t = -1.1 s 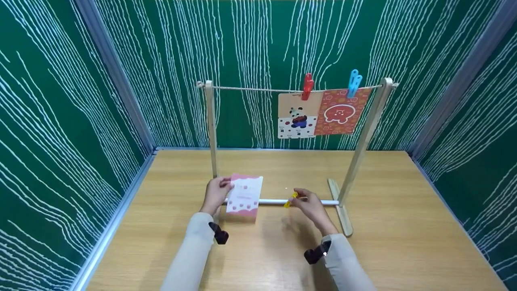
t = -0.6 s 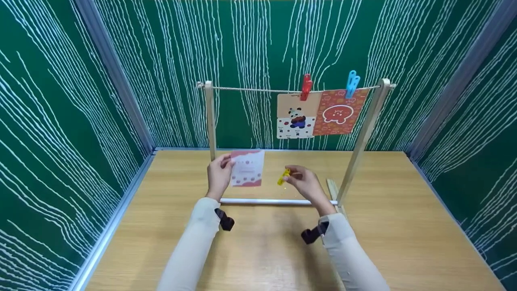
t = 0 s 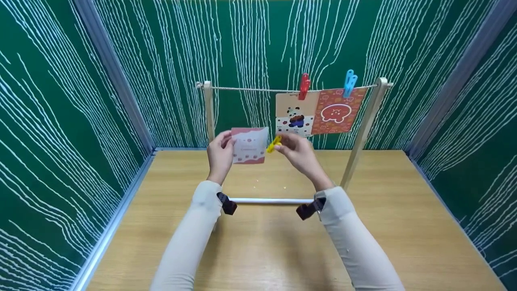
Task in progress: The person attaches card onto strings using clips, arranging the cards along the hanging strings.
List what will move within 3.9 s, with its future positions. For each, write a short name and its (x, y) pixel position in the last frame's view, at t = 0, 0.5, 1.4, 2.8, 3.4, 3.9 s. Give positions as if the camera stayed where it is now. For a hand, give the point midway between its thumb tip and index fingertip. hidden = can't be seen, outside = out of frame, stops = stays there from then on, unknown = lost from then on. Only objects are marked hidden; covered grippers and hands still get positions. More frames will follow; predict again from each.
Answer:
pink and white card: (250, 145) (250, 128) (249, 116) stops
yellow clip: (274, 144) (273, 113) (270, 90) (257, 91) (254, 92) (253, 92)
left hand: (245, 133) (245, 114) (243, 100) (244, 99) (245, 101) (246, 103)
right hand: (285, 139) (287, 108) (284, 84) (270, 79) (265, 82) (264, 84)

